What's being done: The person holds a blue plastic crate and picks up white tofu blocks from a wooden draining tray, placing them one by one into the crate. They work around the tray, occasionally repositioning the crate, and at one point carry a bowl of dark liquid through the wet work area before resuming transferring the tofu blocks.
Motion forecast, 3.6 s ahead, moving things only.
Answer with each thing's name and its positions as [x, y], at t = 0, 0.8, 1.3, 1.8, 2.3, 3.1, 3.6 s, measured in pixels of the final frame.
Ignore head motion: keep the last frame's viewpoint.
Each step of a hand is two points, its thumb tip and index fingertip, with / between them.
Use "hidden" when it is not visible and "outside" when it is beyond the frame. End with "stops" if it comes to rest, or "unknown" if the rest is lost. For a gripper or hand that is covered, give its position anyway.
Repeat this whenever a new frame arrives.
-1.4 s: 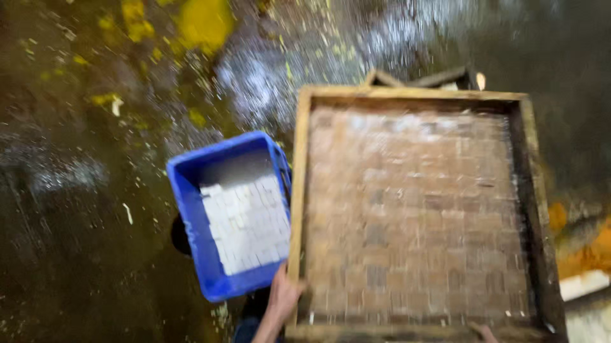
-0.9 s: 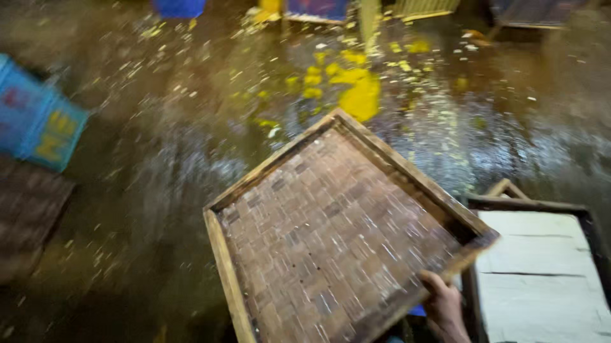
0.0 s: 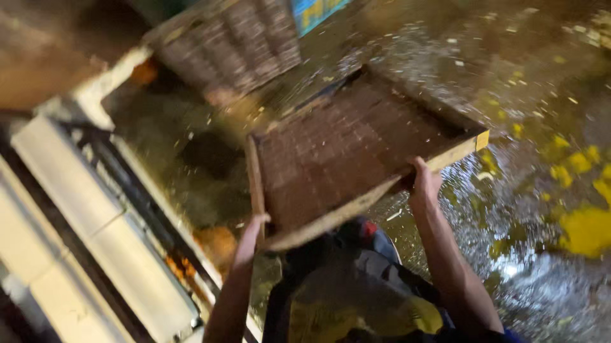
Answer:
empty wooden tray with woven bamboo base: [355, 157] [269, 73] [269, 73] [269, 73] hidden hidden hidden
left hand: [271, 212]/[271, 213] [184, 89]/[191, 98] [246, 137]/[241, 131] [318, 205]/[318, 193] outside outside outside
right hand: [412, 157]/[413, 162] [280, 50]/[288, 50] [306, 306]/[314, 309] outside outside outside outside

